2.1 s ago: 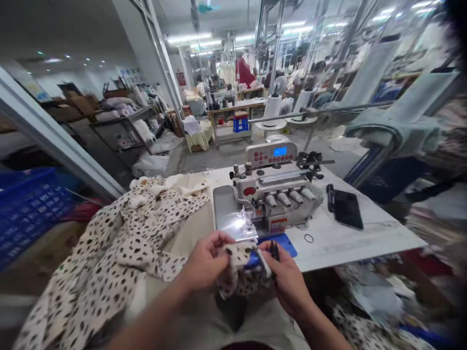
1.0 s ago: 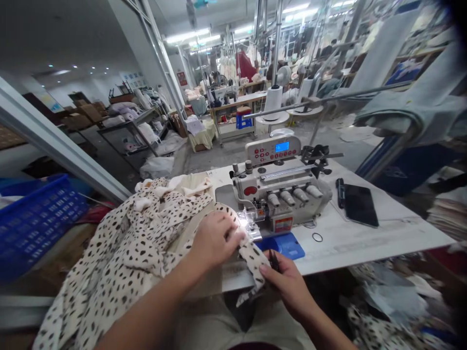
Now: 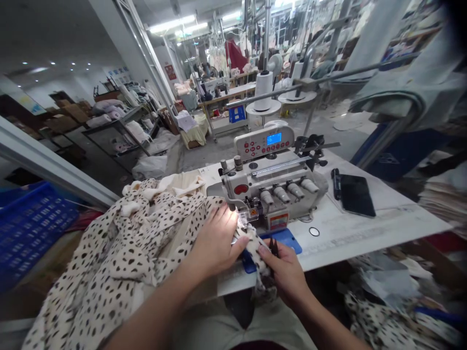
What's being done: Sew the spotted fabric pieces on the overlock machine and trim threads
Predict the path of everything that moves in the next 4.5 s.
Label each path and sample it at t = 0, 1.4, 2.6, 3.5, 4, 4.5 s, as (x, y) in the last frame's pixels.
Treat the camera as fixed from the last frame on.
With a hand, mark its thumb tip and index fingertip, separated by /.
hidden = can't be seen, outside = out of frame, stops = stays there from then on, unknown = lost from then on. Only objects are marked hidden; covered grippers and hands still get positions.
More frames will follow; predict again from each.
black thread snips: (274, 248) (265, 255) stops
long spotted fabric strip: (212, 206) (216, 207) (214, 202) (216, 198) stops
left hand: (246, 237)/(241, 227) (240, 243)/(245, 233) (250, 276)/(237, 279) (217, 235)/(212, 230) (245, 259)/(254, 249) (245, 259)/(254, 247)
right hand: (259, 245)/(257, 249) (251, 250)/(247, 255) (250, 251)/(248, 260) (252, 248)/(246, 254) (252, 248)/(246, 253) (253, 247)/(249, 256)

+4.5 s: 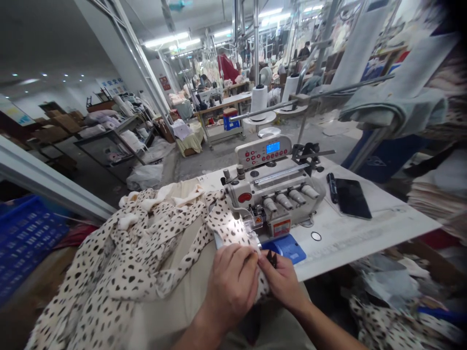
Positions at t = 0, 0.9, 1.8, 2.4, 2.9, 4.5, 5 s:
long spotted fabric strip: (217, 206) (216, 203) (215, 194) (205, 222) (190, 219) (201, 260) (213, 264)
left hand: (253, 269)/(261, 256) (254, 268)/(259, 255) (253, 266)/(259, 254) (247, 260)/(254, 247) (243, 245)/(237, 224) (233, 319)/(238, 314) (213, 234)/(203, 225)

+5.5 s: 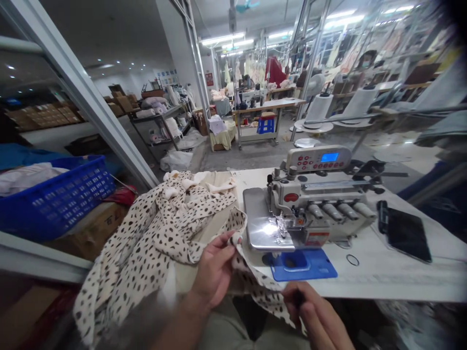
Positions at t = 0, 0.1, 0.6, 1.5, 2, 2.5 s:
black thread snips: (298, 297) (278, 280) (268, 272) (269, 268) (270, 267) (283, 272)
long spotted fabric strip: (238, 243) (240, 244) (248, 246) (252, 245) (254, 245) (259, 255)
left hand: (237, 249)/(234, 235) (240, 253)/(238, 240) (255, 263)/(241, 247) (262, 262)/(244, 251) (265, 261)/(246, 251) (268, 275)/(249, 257)
right hand: (294, 293)/(276, 290) (284, 282)/(268, 280) (270, 279)/(261, 285) (268, 273)/(265, 285) (271, 271)/(271, 290) (288, 276)/(283, 298)

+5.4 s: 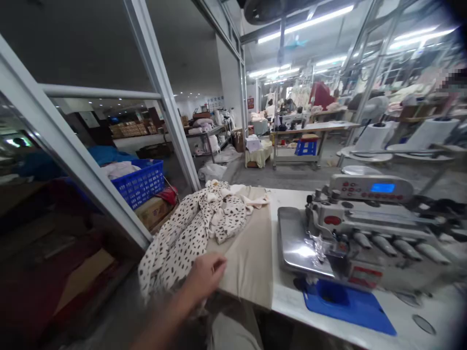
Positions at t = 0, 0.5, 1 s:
small curved spotted fabric piece: (232, 219) (229, 212) (242, 251)
left hand: (223, 263)/(226, 265) (229, 219)/(226, 221) (266, 321)/(265, 295)

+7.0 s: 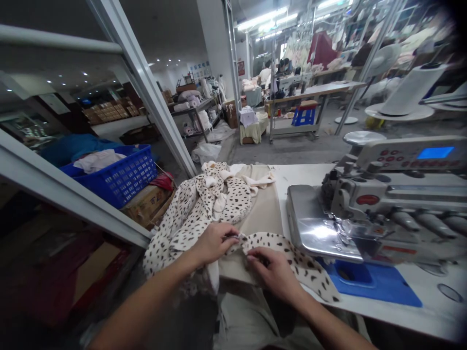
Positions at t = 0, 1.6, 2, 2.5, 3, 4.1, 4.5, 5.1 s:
black thread snips: hidden (281, 268) (280, 271) (270, 274) (261, 293) (321, 258) (350, 269) (350, 267)
small curved spotted fabric piece: (289, 254) (267, 245) (276, 248) (287, 256) (287, 256) (287, 251) (305, 262) (309, 259)
long spotted fabric strip: (206, 219) (193, 221) (190, 227) (222, 239) (213, 242) (265, 233) (332, 239) (346, 238)
left hand: (237, 241)/(239, 239) (201, 263)/(203, 247) (192, 231)/(190, 234) (223, 254)/(215, 234) (244, 311)/(251, 277) (297, 269)/(298, 267) (320, 264)/(312, 253) (327, 274)/(315, 256)
right hand: (250, 257)/(248, 259) (269, 267)/(265, 264) (269, 269)/(264, 269) (255, 287)/(247, 267) (245, 296)/(246, 305) (296, 255)/(295, 262) (323, 258)/(312, 264) (328, 259)/(322, 271)

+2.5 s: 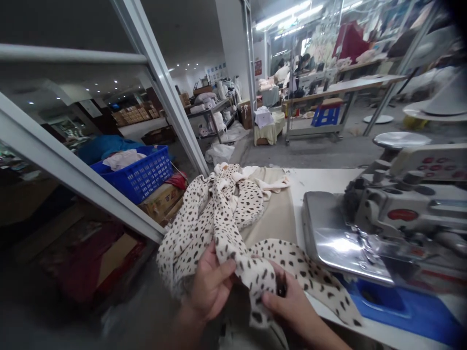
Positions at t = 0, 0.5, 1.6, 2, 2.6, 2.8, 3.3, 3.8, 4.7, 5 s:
black thread snips: (281, 285) (270, 303) (341, 275) (377, 293) (377, 290) (388, 297) (413, 297) hidden hidden hidden
small curved spotted fabric piece: (303, 266) (303, 266) (301, 262) (321, 276) (327, 274) (339, 278) (360, 298) (379, 306) stops
long spotted fabric strip: (231, 245) (223, 246) (277, 244) (355, 260) (372, 261) (382, 257) (362, 235) (380, 234) (372, 230) (372, 232)
left hand: (232, 258)/(226, 237) (252, 319)/(260, 285) (312, 284)/(313, 282) (339, 282)/(331, 268) (348, 294)/(334, 271) (365, 301)/(345, 273) (368, 267)/(390, 273) (385, 285)/(388, 280) (379, 279)/(393, 270) (375, 279)/(391, 266)
right hand: (265, 296)/(257, 274) (253, 303)/(254, 312) (311, 267)/(309, 274) (344, 275)/(330, 280) (349, 278)/(342, 290) (364, 278)/(352, 287) (398, 278)/(386, 275) (459, 296)/(432, 312) (412, 281)/(406, 290) (411, 276)/(408, 289)

